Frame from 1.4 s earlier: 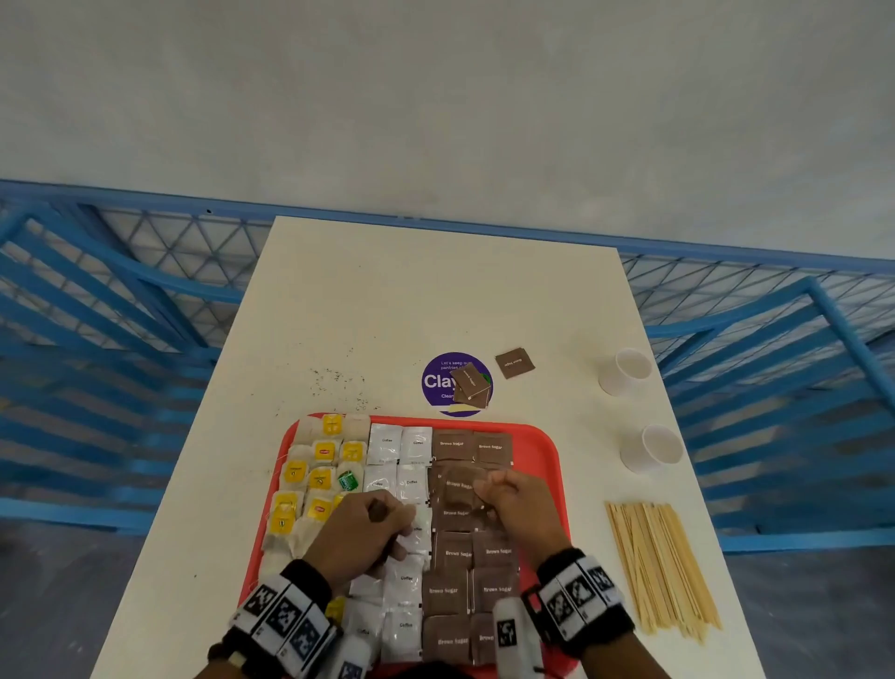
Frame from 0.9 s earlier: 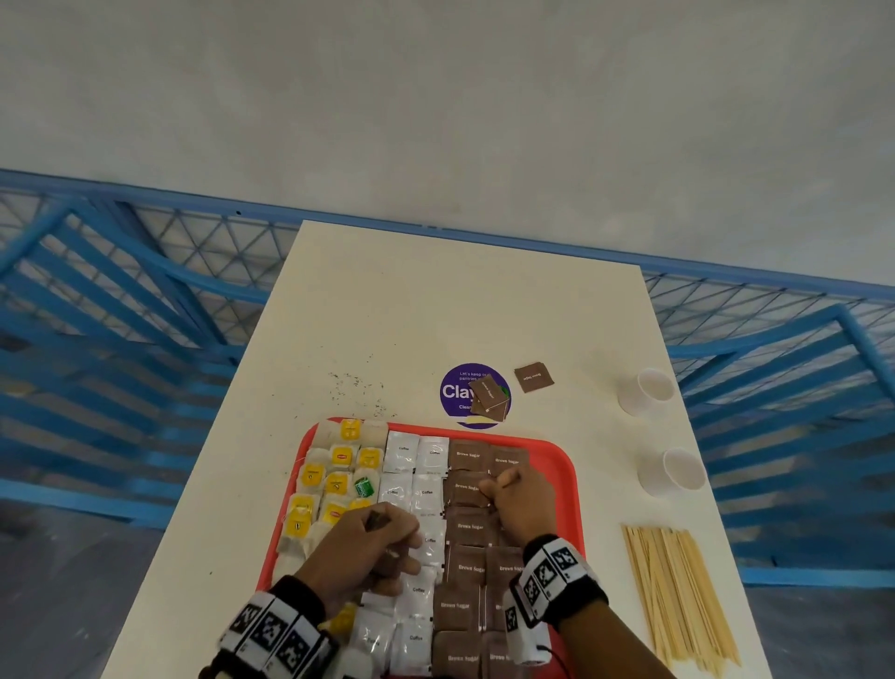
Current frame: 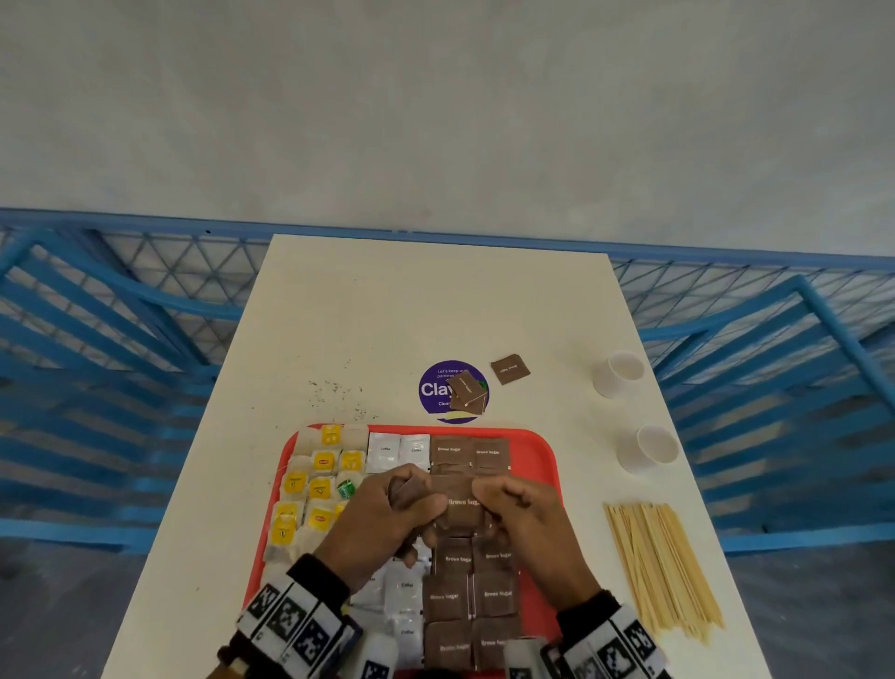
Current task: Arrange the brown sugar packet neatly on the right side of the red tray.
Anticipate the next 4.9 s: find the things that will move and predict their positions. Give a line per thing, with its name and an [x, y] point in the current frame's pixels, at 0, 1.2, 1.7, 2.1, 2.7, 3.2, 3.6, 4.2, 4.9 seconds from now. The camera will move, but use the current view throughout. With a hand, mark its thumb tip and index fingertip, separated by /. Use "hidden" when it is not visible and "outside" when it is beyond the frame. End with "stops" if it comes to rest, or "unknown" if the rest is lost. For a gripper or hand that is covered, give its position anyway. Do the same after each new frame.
brown sugar packet: [460, 500] [456, 511] [456, 516] [464, 503] [451, 504] [452, 508] [459, 521] [488, 477] [484, 479]
left hand: [445, 495]/[439, 504] [440, 509]/[426, 519] [446, 516]/[439, 519] [437, 532]/[437, 526] [447, 516]/[443, 525] [443, 521]/[456, 502] [445, 530]/[460, 522] [424, 528]/[424, 548] [413, 512]/[420, 529]
right hand: [477, 485]/[465, 496] [509, 474]/[509, 513] [471, 514]/[469, 528] [483, 501]/[476, 502] [491, 491]/[483, 515] [496, 495]/[495, 533] [480, 495]/[480, 517] [501, 477]/[499, 489] [473, 482]/[471, 463]

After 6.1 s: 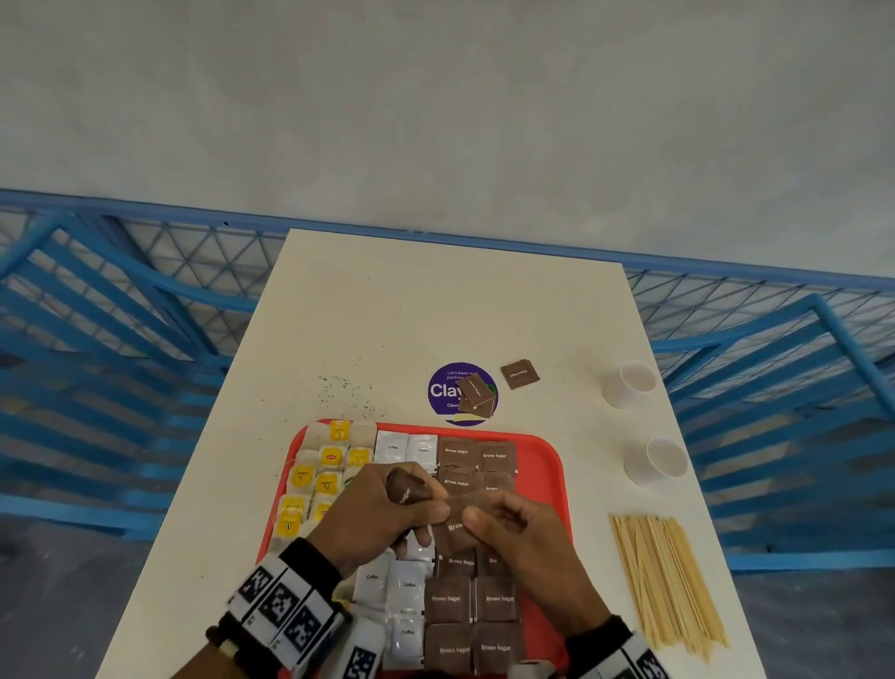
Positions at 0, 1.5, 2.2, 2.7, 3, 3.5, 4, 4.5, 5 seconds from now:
brown sugar packet: hidden hidden [449, 503] [459, 516] [458, 514] [478, 502] [470, 538] [474, 555] [499, 522]
left hand: [447, 506]/[445, 501] [412, 541]/[416, 559] [442, 504]/[435, 518] [450, 493]/[445, 510] [446, 489]/[437, 511] [457, 513]/[452, 533] [456, 519]/[448, 535] [462, 537]/[453, 552] [458, 509]/[460, 490]
right hand: [469, 514]/[464, 518] [471, 522]/[478, 538] [461, 501]/[470, 510] [464, 489]/[464, 496] [483, 481]/[476, 522] [496, 487]/[484, 502] [478, 536]/[483, 562] [482, 559]/[483, 565] [511, 526]/[515, 539]

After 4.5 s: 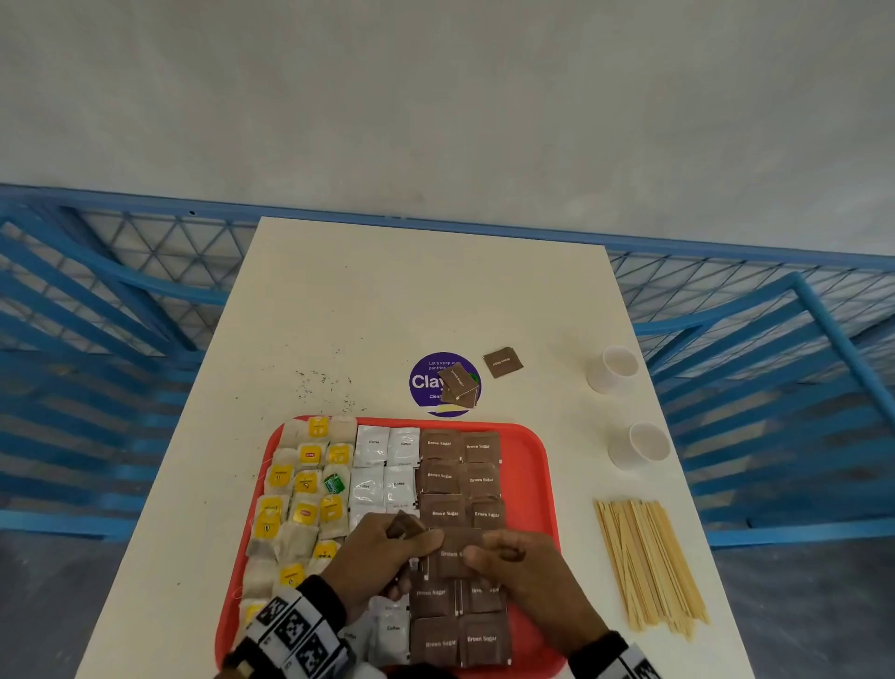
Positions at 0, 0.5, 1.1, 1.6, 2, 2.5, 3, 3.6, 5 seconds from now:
brown sugar packet: [456, 552] [483, 513] stops
brown sugar packet: hidden hidden [408, 511] [443, 511] [440, 520] [441, 495] [445, 489] [473, 522] [438, 553]
left hand: [444, 533]/[435, 549] [441, 503]/[443, 483] [391, 450]/[444, 481] [429, 507]/[422, 530] [427, 492]/[427, 515] [422, 481]/[415, 510] [432, 472]/[428, 501] [401, 517]/[400, 516] [438, 410]/[416, 414]
right hand: [464, 555]/[466, 561] [495, 517]/[500, 529] [466, 489]/[485, 499] [450, 499]/[455, 521] [452, 491]/[435, 518] [500, 460]/[469, 493] [472, 499]/[479, 516] [484, 514]/[486, 532] [504, 395]/[517, 405]

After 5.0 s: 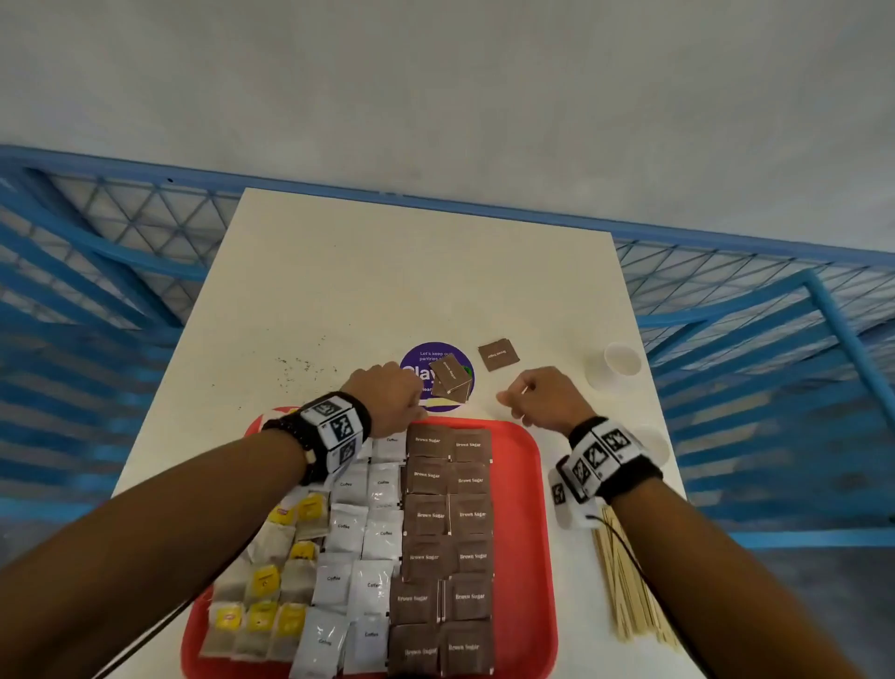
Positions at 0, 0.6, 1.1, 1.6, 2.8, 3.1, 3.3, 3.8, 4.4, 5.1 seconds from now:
brown sugar packet: [498, 354] [489, 354] [489, 365] hidden [465, 517] [463, 539] [469, 547] [464, 537] [495, 541] [473, 558]
brown sugar packet: [449, 372] [453, 372] [456, 371] hidden [366, 506] [395, 512] [401, 515] [395, 507] [401, 547] [401, 540]
left hand: [427, 407]/[403, 410] [456, 390]/[477, 357] [451, 379]/[447, 366] [433, 382]/[449, 375] [388, 500]/[383, 488] [446, 498]/[436, 522] [449, 508]/[427, 533] [438, 498]/[424, 525] [432, 548]/[412, 560] [441, 571]/[444, 535]
right hand: [499, 393]/[512, 405] [500, 366]/[484, 334] [492, 366]/[499, 366] [437, 372]/[469, 361] [485, 500]/[475, 497] [484, 515]/[478, 512] [493, 507]/[474, 518] [492, 547]/[485, 562] [504, 528]/[503, 553] [472, 547]/[502, 549]

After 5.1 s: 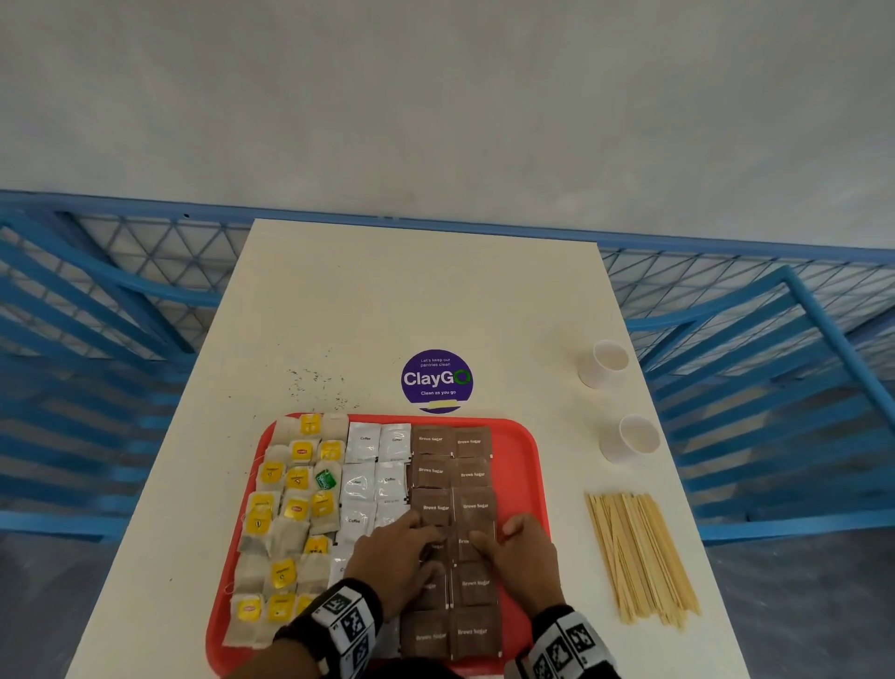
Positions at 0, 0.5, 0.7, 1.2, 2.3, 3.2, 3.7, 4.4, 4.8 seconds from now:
brown sugar packet: [406, 517] [406, 509] [406, 506] [444, 478] [445, 475] [457, 497] [424, 591] stops
brown sugar packet: hidden hidden hidden hidden hidden hidden hidden [416, 540] [431, 525]
left hand: [447, 558]/[449, 525] [432, 513]/[445, 503] [434, 495]/[453, 466] [450, 498]/[459, 507] [430, 444]/[431, 462] [413, 500]/[412, 517] [355, 508]/[363, 521] [431, 488]/[430, 494] [432, 497]/[427, 500]
right hand: [476, 536]/[505, 536] [500, 520]/[509, 527] [513, 480]/[536, 519] [460, 455]/[456, 473] [454, 465]/[456, 476] [472, 496]/[479, 512] [437, 587]/[458, 609] [421, 532]/[428, 537] [445, 510]/[453, 521]

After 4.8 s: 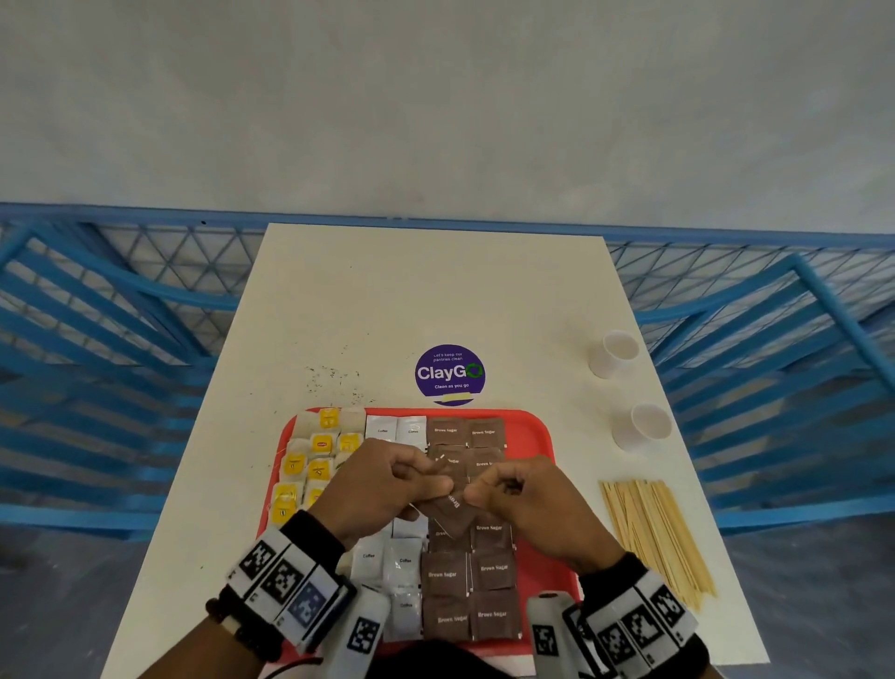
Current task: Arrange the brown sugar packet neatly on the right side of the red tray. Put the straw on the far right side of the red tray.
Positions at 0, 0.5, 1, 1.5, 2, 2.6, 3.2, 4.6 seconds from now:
brown sugar packet: [452, 505] [471, 461] [491, 478] [495, 570] [495, 572] [495, 570] hidden hidden
bunch of wooden stirrer straws: [657, 538] [657, 538] [657, 538] [657, 538] [657, 538] [657, 538] [657, 535] [676, 528]
left hand: [451, 479]/[447, 482] [464, 485]/[461, 487] [478, 467]/[470, 480] [453, 590]/[447, 563] [460, 585]/[457, 565] [468, 597]/[483, 569] [584, 533]/[573, 542] [623, 505]/[624, 530]
right hand: [465, 491]/[472, 502] [481, 462]/[476, 479] [506, 460]/[493, 470] [510, 571]/[517, 576] [503, 576]/[519, 580] [501, 576]/[495, 561] [672, 530]/[683, 536] [651, 522]/[677, 496]

